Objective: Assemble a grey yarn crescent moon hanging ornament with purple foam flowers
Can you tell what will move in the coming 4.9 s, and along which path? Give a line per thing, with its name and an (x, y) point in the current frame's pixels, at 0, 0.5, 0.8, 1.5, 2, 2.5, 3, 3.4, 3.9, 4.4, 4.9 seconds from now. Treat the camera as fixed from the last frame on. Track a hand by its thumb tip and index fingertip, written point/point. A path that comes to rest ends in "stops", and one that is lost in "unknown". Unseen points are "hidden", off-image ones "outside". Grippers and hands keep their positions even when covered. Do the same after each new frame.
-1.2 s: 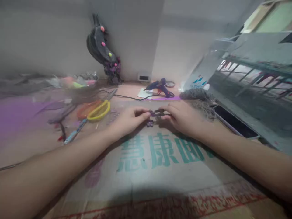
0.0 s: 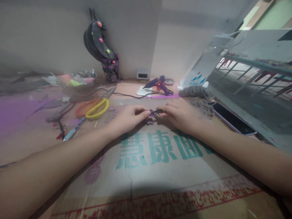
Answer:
small pink-handled thread snips: (161, 112) (161, 111) (161, 111) (162, 111) (161, 112) (161, 112) (162, 111) (162, 111) (166, 114) (166, 111) (168, 112)
left hand: (152, 113)/(152, 116) (152, 112)/(152, 116) (152, 112)/(151, 117) (151, 110)/(150, 116) (151, 110)/(149, 116) (151, 110)/(149, 117) (151, 110)/(149, 116) (151, 110)/(149, 115) (148, 115)/(149, 115) (153, 122)/(152, 121) (148, 110)/(154, 113)
right hand: (160, 115)/(158, 111) (161, 112)/(158, 109) (161, 113)/(158, 110) (161, 113)/(158, 110) (160, 115)/(158, 110) (160, 114)/(158, 111) (160, 113)/(158, 109) (161, 113)/(158, 109) (159, 118)/(156, 109) (156, 115)/(158, 122) (156, 114)/(160, 119)

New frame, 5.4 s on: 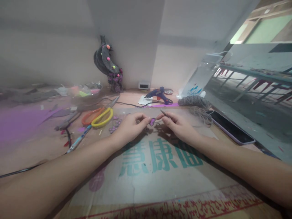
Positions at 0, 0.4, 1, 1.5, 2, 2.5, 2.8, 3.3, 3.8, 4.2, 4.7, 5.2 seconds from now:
small pink-handled thread snips: (168, 116) (162, 121) (159, 122) (160, 121) (161, 121) stops
right hand: (161, 118)/(157, 121) (161, 124)/(158, 120) stops

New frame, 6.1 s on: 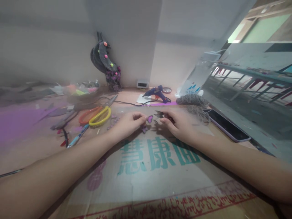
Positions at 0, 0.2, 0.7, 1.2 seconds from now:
left hand: (150, 118)/(148, 125) (150, 117)/(148, 124) (151, 119)/(151, 116) (154, 126)/(155, 125)
right hand: (161, 119)/(157, 113) (157, 120)/(157, 113) (159, 122)/(158, 125) (159, 121)/(157, 125)

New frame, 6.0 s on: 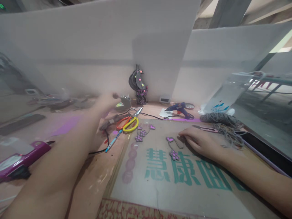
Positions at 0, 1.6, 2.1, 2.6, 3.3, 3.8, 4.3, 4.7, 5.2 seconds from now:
yarn strand with purple foam flower and heart: (173, 149) (173, 149) (173, 149) (173, 149) (172, 148) (197, 150) (191, 164) (195, 164) (194, 164)
grey yarn crescent moon: (126, 102) (183, 125) (183, 122) (181, 124) (161, 123) (161, 141) (164, 146) (164, 147) (168, 145)
clear bowl of colourful foam pieces: (118, 105) (132, 109) (135, 108) (138, 107) stops
left hand: (120, 101)/(120, 101) (127, 110)/(123, 111) unknown
right hand: (186, 136)/(180, 136) (183, 131)/(179, 134) (185, 128)/(179, 132) (189, 127)/(184, 135) (184, 141)/(183, 143) (216, 121)/(208, 120) (180, 130)/(176, 128) (197, 144)/(197, 147) (194, 148)/(189, 152)

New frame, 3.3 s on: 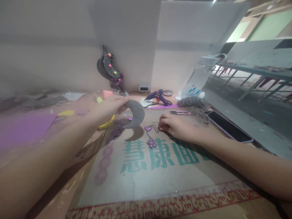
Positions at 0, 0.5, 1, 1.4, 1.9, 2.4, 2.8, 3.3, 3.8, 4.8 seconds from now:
yarn strand with purple foam flower and heart: (151, 136) (168, 136) (169, 147) (167, 149) (167, 148) (167, 148) (167, 148) (167, 148) (169, 148) (170, 141)
grey yarn crescent moon: (138, 113) (139, 132) (143, 136) (144, 136) (145, 134) (150, 130) (152, 122) (153, 127) (158, 128) (160, 126)
left hand: (129, 99)/(124, 107) (136, 114)/(129, 121) (141, 121)/(137, 126) (142, 120)/(138, 126) (142, 121)/(144, 119) (148, 114)/(151, 114) (147, 117)/(150, 126) (148, 118)/(148, 111) (149, 128)/(145, 128) (161, 148)/(162, 135)
right hand: (162, 127)/(161, 129) (184, 103)/(179, 104) (158, 118)/(155, 116) (169, 129)/(170, 131) (167, 134)/(164, 138) (155, 138)/(152, 136) (158, 128)/(153, 130) (161, 125)/(155, 128) (171, 123)/(166, 120) (175, 124)/(176, 127)

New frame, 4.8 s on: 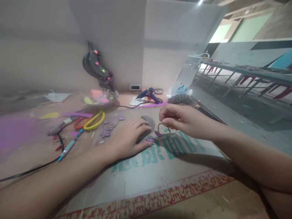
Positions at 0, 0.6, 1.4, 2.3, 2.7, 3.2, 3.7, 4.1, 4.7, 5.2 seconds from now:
small pink-handled thread snips: (168, 109) (168, 109) (168, 109) (168, 109) (167, 110) (158, 109) (152, 121) stops
yarn strand with purple foam flower and heart: (156, 136) (158, 137) (155, 137) (150, 139) (150, 139) (147, 138) stops
left hand: (151, 144)/(152, 132) (146, 135)/(151, 133) (148, 133)/(151, 116) (145, 124)/(147, 128) (146, 125)/(146, 128) (143, 122)/(144, 125) (144, 123)/(145, 125) (145, 125)/(146, 128) stops
right hand: (162, 121)/(163, 123) (170, 116)/(165, 111) (164, 117)/(154, 110) (176, 97)/(172, 95) (169, 111)/(168, 112) (162, 109)/(157, 108) (155, 122)/(151, 118) (154, 124)/(150, 121) (154, 126)/(149, 123) (155, 123)/(149, 121)

